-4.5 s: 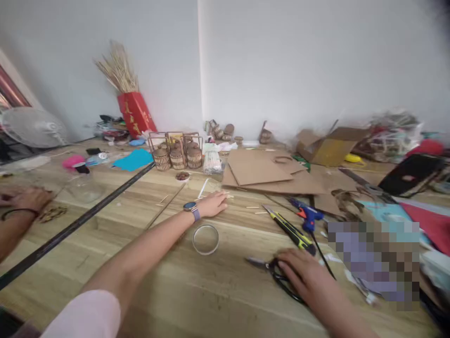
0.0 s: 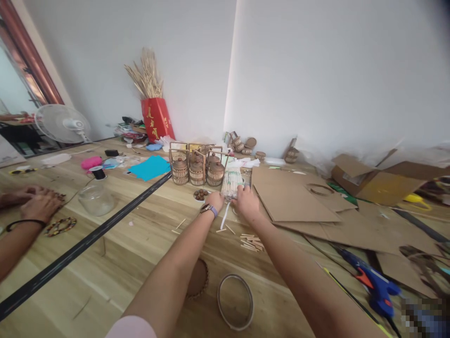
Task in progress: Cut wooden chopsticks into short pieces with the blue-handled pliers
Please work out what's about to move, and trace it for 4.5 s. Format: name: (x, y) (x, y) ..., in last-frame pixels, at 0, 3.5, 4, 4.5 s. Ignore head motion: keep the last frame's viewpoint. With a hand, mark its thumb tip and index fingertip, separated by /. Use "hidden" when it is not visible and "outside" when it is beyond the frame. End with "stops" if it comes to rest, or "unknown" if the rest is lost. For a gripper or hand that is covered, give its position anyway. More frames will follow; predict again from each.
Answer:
bunch of wrapped chopsticks: hidden (232, 183) (228, 193) (203, 255)
right hand: (233, 198)/(236, 191) (230, 187)/(231, 188) unknown

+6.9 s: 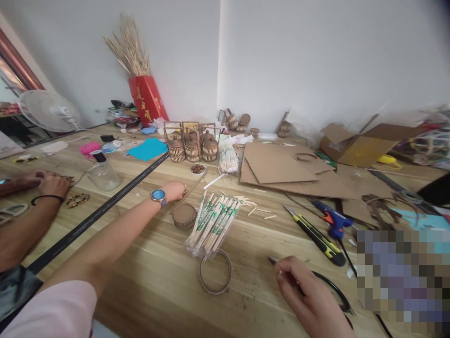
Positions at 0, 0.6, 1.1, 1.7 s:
right hand: (279, 273)/(275, 282) (279, 273)/(274, 279) (278, 276)/(275, 282) (278, 270)/(266, 274)

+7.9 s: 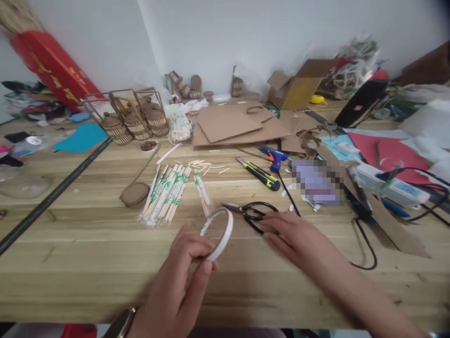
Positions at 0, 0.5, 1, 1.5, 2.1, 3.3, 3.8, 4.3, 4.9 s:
black-handled scissors: (255, 214) (255, 216) (209, 228) (227, 214) (238, 216) (246, 209) stops
thin roll of white tape: (216, 236) (208, 299) (222, 276) (182, 226) (153, 166) stops
green-printed chopstick wrapper: hidden (186, 235) (186, 215) (202, 219) (220, 228) (224, 206) (206, 221) (228, 245) (347, 266)
wooden chopstick: hidden (186, 235) (186, 215) (202, 219) (220, 228) (224, 206) (218, 203) (196, 218) (235, 221)
wooden chopstick: hidden (186, 235) (186, 215) (202, 219) (220, 228) (224, 206) (219, 204) (197, 218) (233, 220)
left hand: (204, 261)/(213, 261) (179, 325)/(185, 333) (213, 307)/(207, 302) (160, 244)/(163, 252) (215, 220)/(219, 207) (222, 233)/(223, 256) (219, 230)/(229, 247) (201, 218)/(213, 205) (187, 210)/(200, 209)
right hand: (269, 234)/(259, 230) (263, 218)/(254, 212) (203, 228)/(205, 222) (218, 218)/(214, 209) (223, 222)/(224, 211) (249, 181)/(242, 195) (224, 210)/(217, 229) (219, 225)/(247, 253) (312, 236)/(344, 270)

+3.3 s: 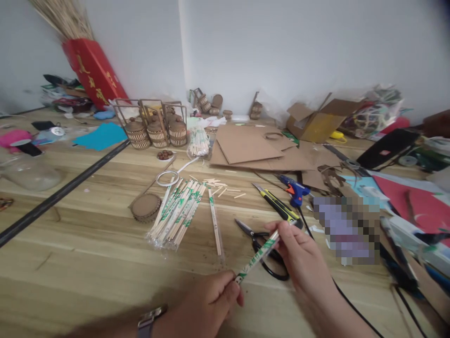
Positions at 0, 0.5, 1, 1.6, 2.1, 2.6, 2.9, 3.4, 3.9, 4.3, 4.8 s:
green-printed chopstick wrapper: (258, 255) (238, 273) outside outside outside outside hidden hidden hidden hidden hidden
wooden chopstick: (258, 255) (253, 252) (239, 280) (288, 295) (261, 235) (264, 258) (274, 272) (269, 232) (232, 216) (206, 199) (194, 182)
wooden chopstick: (258, 255) (255, 251) (242, 274) (281, 288) (253, 226) (252, 246) (259, 255) (258, 219) (229, 206) (207, 192) (197, 206)
left hand: (242, 279)/(238, 307) (241, 277)/(246, 296) (222, 259)/(236, 244) (209, 246)/(221, 245) (209, 240)/(217, 236) (215, 256)/(223, 249) (222, 265)/(227, 259) (221, 260)/(221, 263) (209, 244)/(208, 250) (195, 226)/(194, 229) (191, 215)/(197, 221)
right hand: (277, 221)/(264, 232) (247, 251)/(234, 269) (246, 274)/(277, 320) (366, 318)/outside (431, 253)/(440, 263) outside outside outside unknown

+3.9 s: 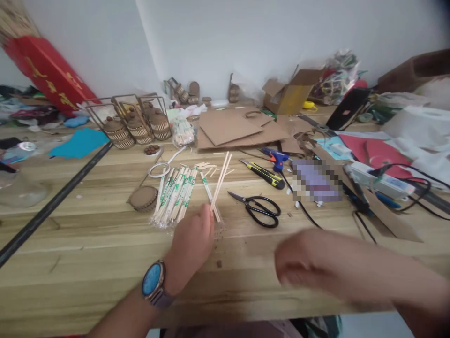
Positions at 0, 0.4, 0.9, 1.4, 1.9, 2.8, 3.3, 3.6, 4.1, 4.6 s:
black-handled scissors: (258, 208) (258, 208) (258, 208) (258, 208) (258, 208) (258, 208) (258, 208) (258, 208) (257, 209) (249, 210)
wooden chopstick: (221, 181) (201, 174) (189, 157) (226, 176) (206, 189) (189, 179) (194, 181) (199, 187) (201, 186) (214, 192)
wooden chopstick: (219, 179) (199, 172) (192, 185) stops
left hand: (208, 213)/(208, 220) (192, 202)/(193, 207) (187, 192)/(194, 197) (227, 204)/(232, 214) (223, 202)/(227, 214) (209, 196)/(216, 204) (219, 204)/(226, 211) (218, 204)/(226, 207) (218, 205)/(224, 217) (229, 212)/(234, 226)

